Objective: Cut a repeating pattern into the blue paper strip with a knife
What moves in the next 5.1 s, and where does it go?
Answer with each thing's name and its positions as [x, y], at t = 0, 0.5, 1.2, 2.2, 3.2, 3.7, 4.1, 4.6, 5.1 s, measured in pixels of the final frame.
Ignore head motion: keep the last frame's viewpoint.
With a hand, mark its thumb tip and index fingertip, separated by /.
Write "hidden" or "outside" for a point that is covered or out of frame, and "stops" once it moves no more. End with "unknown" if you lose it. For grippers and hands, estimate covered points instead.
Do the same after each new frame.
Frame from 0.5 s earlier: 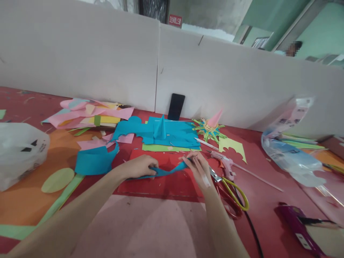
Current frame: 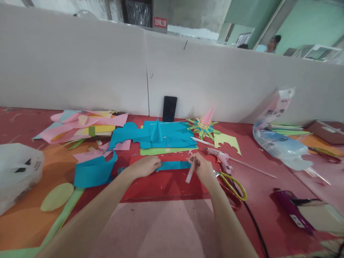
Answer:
blue patterned paper strip: [160, 166] [159, 166] [158, 159] stops
pink pen-shaped craft knife: [191, 169] [179, 154] [172, 121] [172, 121] [173, 132] [189, 193] [194, 181] [185, 161] [185, 163]
left hand: [163, 164]/[156, 170] [162, 174]/[160, 160] [175, 195]/[173, 172] [174, 193]/[173, 173] [173, 192]/[174, 172] [174, 196]/[176, 176] [173, 194]/[175, 175] [174, 194]/[174, 176] [171, 194]/[172, 176]
right hand: [191, 161]/[189, 160] [184, 157]/[186, 158] [168, 119]/[174, 119] [168, 120]/[175, 119] [169, 124]/[172, 125] [188, 183]/[177, 173] [186, 168]/[183, 161] [170, 152]/[167, 160] [169, 155]/[169, 162]

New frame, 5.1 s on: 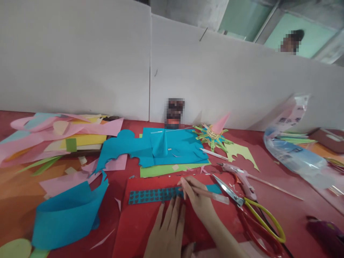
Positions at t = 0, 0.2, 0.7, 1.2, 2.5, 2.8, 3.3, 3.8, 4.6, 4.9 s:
pink pen-shaped craft knife: [205, 193] [206, 190] [202, 188] stops
right hand: [183, 179]/[181, 188] [183, 179]/[189, 185] [182, 178]/[189, 191] [185, 178]/[193, 189] [183, 179]/[190, 191] [183, 179]/[191, 191] [185, 178]/[193, 190] [185, 178]/[192, 190] stops

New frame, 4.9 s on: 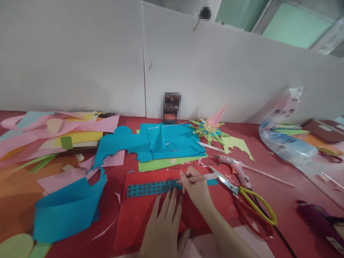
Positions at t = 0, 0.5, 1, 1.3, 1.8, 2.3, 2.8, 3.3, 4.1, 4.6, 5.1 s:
pink pen-shaped craft knife: [198, 178] [198, 177] [199, 173] [200, 174] [198, 174] [199, 173] [198, 173] [198, 174] [198, 174] stops
left hand: [185, 224]/[183, 199] [188, 226]/[184, 199] [186, 206]/[183, 195] [168, 182]/[168, 175] [168, 186]/[170, 171] [170, 182]/[171, 168] stops
right hand: [181, 171]/[188, 183] [182, 169]/[188, 181] [183, 167]/[189, 177] [184, 167]/[189, 177] [181, 167]/[187, 179] [183, 165]/[189, 176] [180, 168]/[188, 179] [180, 169]/[188, 178] stops

